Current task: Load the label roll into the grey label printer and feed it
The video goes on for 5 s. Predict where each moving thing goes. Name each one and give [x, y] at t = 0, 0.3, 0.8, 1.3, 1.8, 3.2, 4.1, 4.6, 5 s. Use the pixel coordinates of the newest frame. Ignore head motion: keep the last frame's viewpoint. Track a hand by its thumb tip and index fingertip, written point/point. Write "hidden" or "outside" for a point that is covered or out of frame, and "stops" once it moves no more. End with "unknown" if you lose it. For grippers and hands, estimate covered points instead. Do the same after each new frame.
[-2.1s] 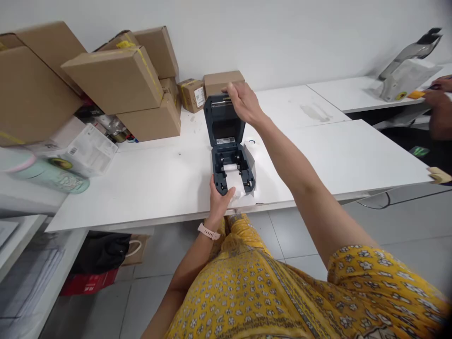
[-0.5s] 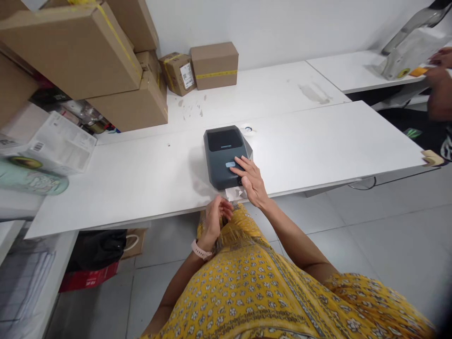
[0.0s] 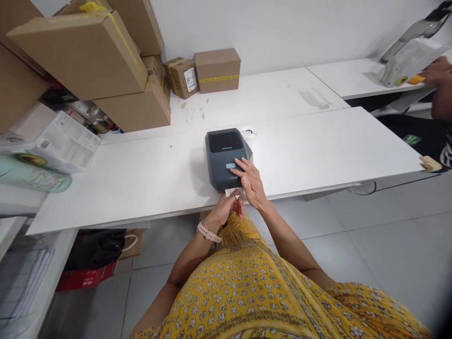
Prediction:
grey label printer: [227, 159] [227, 159] [227, 159] [227, 156] [225, 153] [225, 151] [225, 149] [225, 146] [224, 145]
small narrow white label roll: [225, 161] [225, 161] [225, 161] [225, 161] [225, 161] [265, 161] stops
large wide white label roll: [248, 135] [248, 135] [248, 135] [248, 135] [248, 135] [248, 135] [248, 123] [223, 154] [225, 154]
left hand: [241, 188]/[241, 204] [239, 196]/[244, 209] [203, 183]/[204, 175] [194, 154]/[195, 138] [218, 161]/[207, 144] [211, 164]/[203, 144] stops
right hand: [243, 177]/[229, 170] [236, 176]/[228, 166] [230, 174]/[226, 168] [245, 154]/[248, 127] [235, 99]/[231, 78] [264, 165]/[261, 153] [240, 135]/[236, 121] [223, 165]/[216, 150] [224, 177]/[216, 167]

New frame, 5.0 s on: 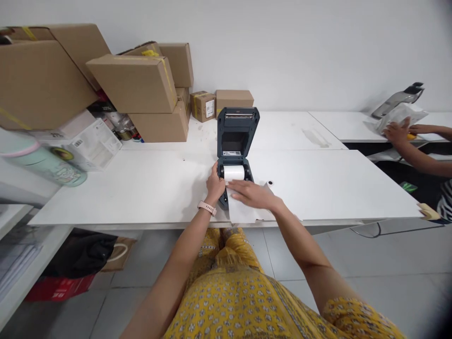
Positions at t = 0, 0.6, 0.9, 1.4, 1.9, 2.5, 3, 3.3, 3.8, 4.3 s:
grey label printer: [235, 165] [236, 165] [236, 165] [236, 165] [236, 169] [237, 177] stops
left hand: [221, 180]/[218, 161] [232, 188]/[217, 175] [232, 190]/[238, 177] [249, 208]/[249, 190] [242, 218]/[248, 208] [230, 191]/[232, 180] [248, 169]/[241, 151] [221, 191]/[216, 183] [245, 215]/[243, 214] [227, 212]/[228, 222]
right hand: [232, 194]/[225, 184] [238, 216]/[230, 204] [247, 202]/[242, 197] [261, 156]/[254, 143] [256, 131]/[240, 128] [248, 203]/[239, 190] [250, 205]/[242, 191] [254, 201]/[242, 188] [254, 200]/[240, 189] [238, 190]/[235, 187]

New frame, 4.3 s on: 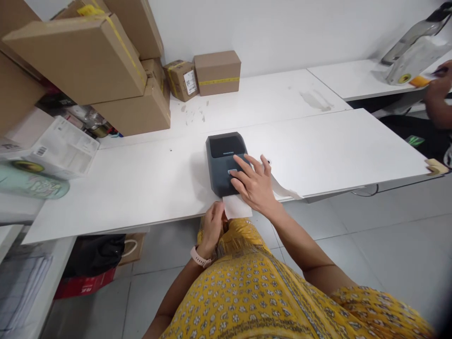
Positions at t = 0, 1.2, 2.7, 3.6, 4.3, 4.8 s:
grey label printer: [228, 164] [230, 164] [223, 163] [218, 151] [220, 159] [219, 155]
large wide white label roll: hidden hidden hidden [217, 162] [225, 153] [247, 146]
left hand: [223, 202]/[226, 212] [211, 186]/[206, 171] [195, 178]/[192, 162] [209, 172]/[197, 152] stops
right hand: [230, 179]/[228, 175] [250, 183]/[250, 164] [247, 176]/[244, 154] [218, 169]/[205, 154] [234, 167]/[212, 147] [248, 154]/[246, 139]

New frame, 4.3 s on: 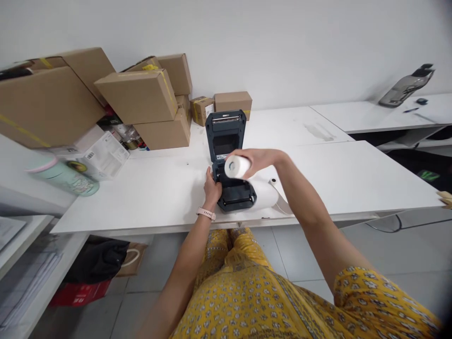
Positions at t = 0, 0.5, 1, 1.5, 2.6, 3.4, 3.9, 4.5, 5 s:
small narrow white label roll: [273, 182] [273, 182] [274, 183] [244, 173] [233, 183] [233, 183] [233, 183] [233, 183] hidden
large wide white label roll: [237, 167] [256, 165] stops
right hand: [244, 179]/[226, 162] [256, 172]/[255, 159] [275, 189]/[267, 180] [243, 180]/[236, 171] [230, 227]/[228, 199] [239, 213]/[228, 205] [251, 205]/[237, 193] [253, 166]/[238, 156] [253, 200]/[238, 194]

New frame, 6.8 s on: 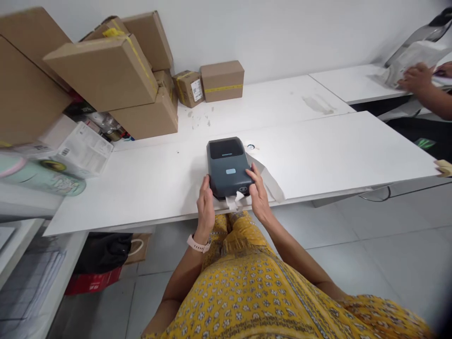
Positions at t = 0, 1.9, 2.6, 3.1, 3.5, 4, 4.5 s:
grey label printer: [229, 167] [227, 157] stops
small narrow white label roll: hidden [287, 164] [264, 165] stops
large wide white label roll: [251, 150] [251, 150] [251, 150] [242, 137] [224, 163] stops
left hand: [206, 187]/[208, 175] [213, 172]/[207, 151] [213, 171]/[205, 151] [212, 172]/[204, 152] [213, 172]/[203, 151] [212, 172]/[210, 151] [241, 193]/[240, 178]
right hand: [249, 184]/[243, 170] [284, 171]/[285, 163] [259, 157]/[256, 140] [237, 147]/[232, 136] [223, 174]/[217, 159] [223, 82]/[219, 83] [231, 92]/[218, 100]

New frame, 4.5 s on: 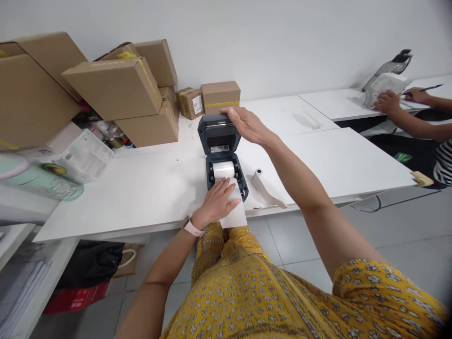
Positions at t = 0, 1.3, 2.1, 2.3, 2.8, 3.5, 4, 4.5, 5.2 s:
grey label printer: [224, 164] [225, 171] [225, 175] [225, 175] [225, 175] [226, 175] [227, 175] [226, 174] [226, 165]
left hand: [238, 199]/[236, 185] [239, 182]/[242, 167] [228, 216]/[229, 217] [233, 213]/[234, 212] unknown
right hand: [230, 109]/[218, 115] [218, 191]/[206, 182] [234, 187]/[226, 182] [237, 185]/[225, 182] [223, 190]/[224, 185] [247, 193]/[245, 178] [245, 193]/[248, 177] [244, 194]/[249, 177] [243, 142]/[249, 119]

